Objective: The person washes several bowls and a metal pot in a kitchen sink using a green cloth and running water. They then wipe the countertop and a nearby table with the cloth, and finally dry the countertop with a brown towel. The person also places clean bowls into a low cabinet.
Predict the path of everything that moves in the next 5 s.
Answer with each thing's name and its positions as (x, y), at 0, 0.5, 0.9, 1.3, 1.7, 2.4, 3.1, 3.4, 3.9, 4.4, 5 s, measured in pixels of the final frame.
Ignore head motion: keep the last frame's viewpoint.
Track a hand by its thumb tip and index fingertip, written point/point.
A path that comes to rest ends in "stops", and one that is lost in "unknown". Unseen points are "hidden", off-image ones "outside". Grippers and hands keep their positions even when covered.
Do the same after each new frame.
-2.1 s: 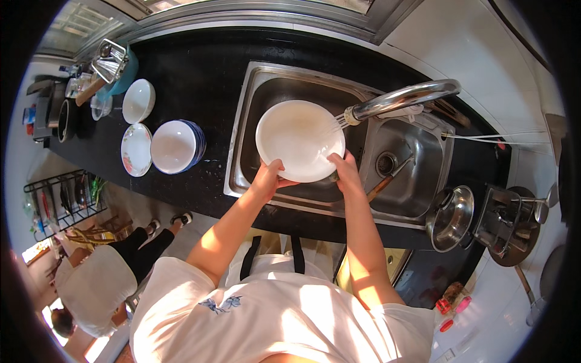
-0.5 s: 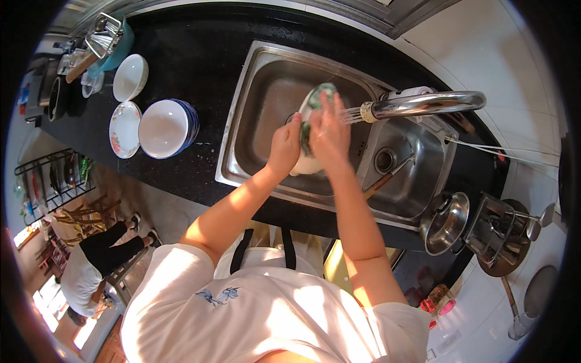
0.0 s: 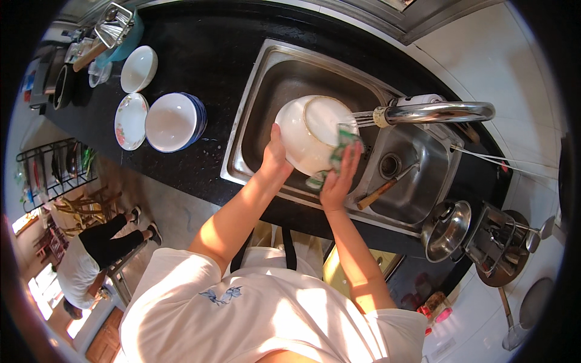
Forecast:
large white bowl: (315, 134) (333, 141) (314, 159) (320, 141) (313, 125) (329, 132) (329, 158) (331, 151) (317, 144) (313, 132) (320, 113)
green striped cloth: (338, 154) (364, 142) (331, 142) (366, 131) (345, 156) (361, 159) (365, 133) (346, 101) (335, 111) (346, 143) (333, 127)
left hand: (276, 124)/(296, 119) (317, 129)/(320, 147) (330, 134)/(319, 143) (292, 104)/(306, 118) (268, 118)/(286, 113) (287, 123)/(306, 121) (335, 145)/(322, 145) (320, 129)/(312, 142) (308, 124)/(303, 136) (279, 113)/(289, 128) (285, 115)/(301, 125)
right hand: (336, 167)/(346, 145) (372, 118)/(359, 112) (336, 120)/(334, 114) (357, 101)/(345, 102) (364, 129)/(349, 125) (369, 136)/(362, 129) (358, 110)/(355, 118) (360, 88)/(359, 96) (335, 136)/(342, 101) (358, 108)/(342, 103) (314, 143)/(322, 120)

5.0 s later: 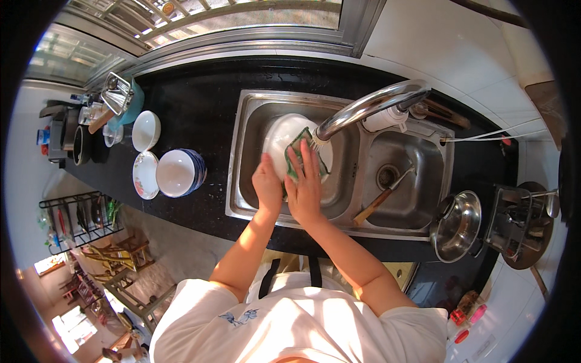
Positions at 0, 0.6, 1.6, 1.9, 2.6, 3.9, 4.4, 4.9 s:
large white bowl: (295, 145) (292, 162) (295, 151) (296, 155) (311, 184) (309, 165) (313, 164) (316, 172)
green striped cloth: (304, 155) (340, 167) (321, 184) (327, 172) hidden (392, 142) (394, 147) (319, 146)
left hand: (264, 154)/(282, 159) (244, 155)/(264, 153) (253, 170)/(270, 155) (298, 162)/(287, 164) (319, 229)/(307, 225) (291, 198)/(296, 175) (299, 193)/(297, 171) (305, 200)/(289, 171)
right hand: (290, 172)/(294, 151) (332, 139)/(318, 144) (331, 162)/(327, 180) (340, 149)/(325, 151) (358, 139)/(324, 140) (405, 122)/(401, 131) (403, 129)/(408, 129) (317, 157)/(321, 143)

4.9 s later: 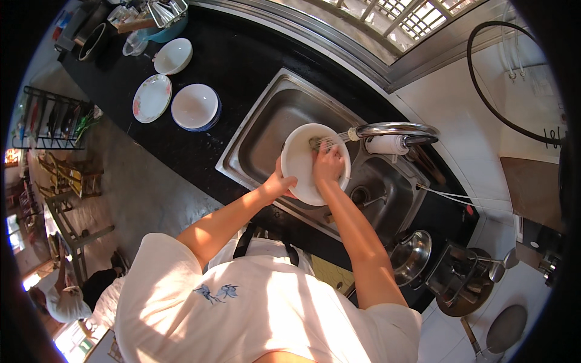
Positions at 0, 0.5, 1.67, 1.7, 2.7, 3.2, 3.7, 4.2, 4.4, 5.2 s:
large white bowl: (313, 163) (309, 151) (309, 142) (308, 141) (316, 148) (308, 145) (310, 145) (299, 121) (299, 128) (281, 85)
green striped cloth: (320, 145) (300, 167) (332, 161) (331, 161) hidden hidden hidden (313, 180) (313, 172) (315, 139)
left hand: (296, 182)/(289, 154) (285, 171)/(280, 137) (276, 164)/(284, 132) (276, 164)/(284, 132) (317, 160)/(317, 156) (320, 147)/(336, 136) (287, 156)/(294, 128) (288, 149)/(295, 138) (286, 156)/(288, 136) (264, 116)/(252, 92)
right hand: (314, 153)/(322, 144) (302, 174)/(307, 166) (332, 157)/(333, 154) (334, 155)/(335, 152) (336, 173)/(347, 161) (341, 150)/(339, 139) (337, 141)/(339, 131) (315, 152)/(315, 154) (323, 146)/(329, 152) (315, 123)/(320, 118)

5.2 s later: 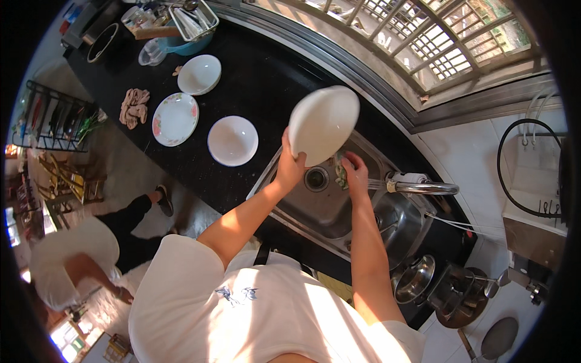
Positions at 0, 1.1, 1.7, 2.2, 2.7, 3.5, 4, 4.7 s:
large white bowl: (323, 125) (276, 92) stops
green striped cloth: (342, 173) (349, 186) (329, 198) (338, 194) (335, 192) (350, 191) (357, 203) (328, 160)
left hand: (302, 153)/(292, 127) (305, 134)/(310, 136) (337, 180)/(341, 186) (330, 177)/(333, 182) (333, 171)/(338, 184) (353, 180)/(360, 188) (356, 197)/(364, 204) (331, 190)/(331, 186)
right hand: (344, 159)/(348, 152) (364, 176)/(361, 174) (344, 169)/(340, 177) (362, 174)/(357, 181) (338, 210)/(331, 204) (415, 200)/(411, 190) (367, 196)/(361, 183) (322, 155)/(320, 164)

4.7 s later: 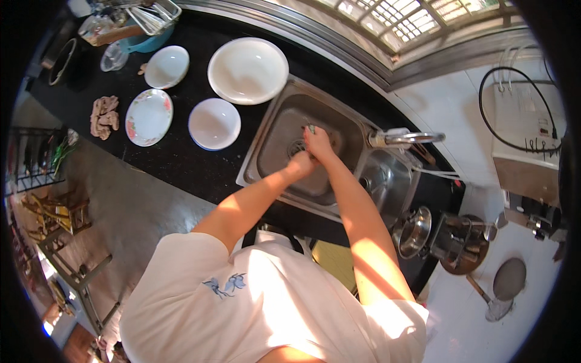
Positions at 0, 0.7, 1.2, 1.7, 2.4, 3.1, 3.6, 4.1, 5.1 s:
green striped cloth: (311, 132) (305, 165) (264, 189) (223, 160) (220, 163) (216, 166) stops
stack of floral plates: (149, 117) (149, 117) (149, 117) (149, 117) (153, 118) (164, 198) (198, 150) hidden hidden
yellow cabinet door: hidden hidden (193, 192) (184, 179) (184, 185) (209, 216) (214, 223) stops
yellow cabinet door: hidden hidden (140, 143) (140, 143) (140, 143) (140, 143) (140, 143) (140, 143) (121, 146)
left hand: (318, 160)/(318, 157) (299, 176)/(295, 176) (251, 175)/(259, 185) (175, 161)/(163, 158) (149, 179)/(151, 178) (196, 255)/(193, 246) (194, 259)/(201, 257) (162, 204)/(166, 201) (119, 148)/(132, 143)
right hand: (305, 128)/(304, 136) (311, 146)/(309, 156) (277, 194)/(274, 187) (253, 177)/(252, 172) (187, 121)/(192, 114) (192, 197)/(193, 193) (217, 157)/(223, 152) (210, 153)/(209, 152) (246, 132)/(245, 116)

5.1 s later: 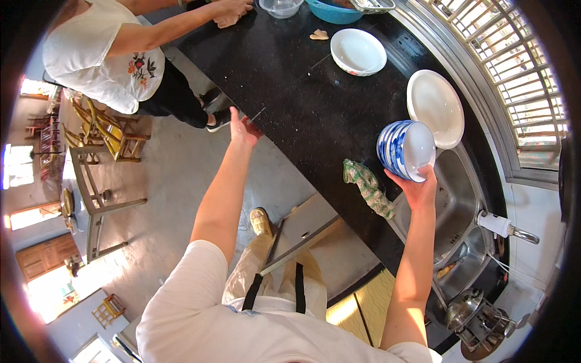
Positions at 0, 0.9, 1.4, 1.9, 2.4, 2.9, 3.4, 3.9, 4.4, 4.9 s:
large white bowl: (435, 108) (435, 108) (435, 108) (435, 108) (435, 108) (435, 108) (435, 108) (435, 108) (437, 111) (462, 214)
stack of blue and white bowls: (406, 151) (345, 136) (227, 177) (284, 143) (321, 149) hidden hidden hidden hidden hidden
white bowl with flower print: (358, 52) (358, 52) (358, 52) (358, 52) (358, 52) (358, 52) (358, 52) (358, 52) (361, 54) (275, 101)
yellow cabinet door: (231, 104) (210, 113) (210, 113) (210, 113) (210, 113) (210, 113) (213, 114) (191, 99) stops
left hand: (233, 106)/(251, 108) (342, 149)/(325, 114) (232, 203)/(217, 162) (284, 147)/(279, 131) (326, 135)/(328, 123) (278, 144)/(275, 132) (233, 163)/(232, 155) (239, 160)/(239, 162) (349, 59)/(341, 54) (252, 117)/(265, 106)
right hand: (422, 168)/(413, 147) (381, 139)/(362, 129) (279, 184)/(279, 165) (307, 146)/(304, 139) (341, 146)/(336, 143) (332, 135)/(329, 134) (267, 254)/(276, 244) (271, 254)/(277, 255) (436, 139)/(431, 139) (433, 234)/(432, 214)

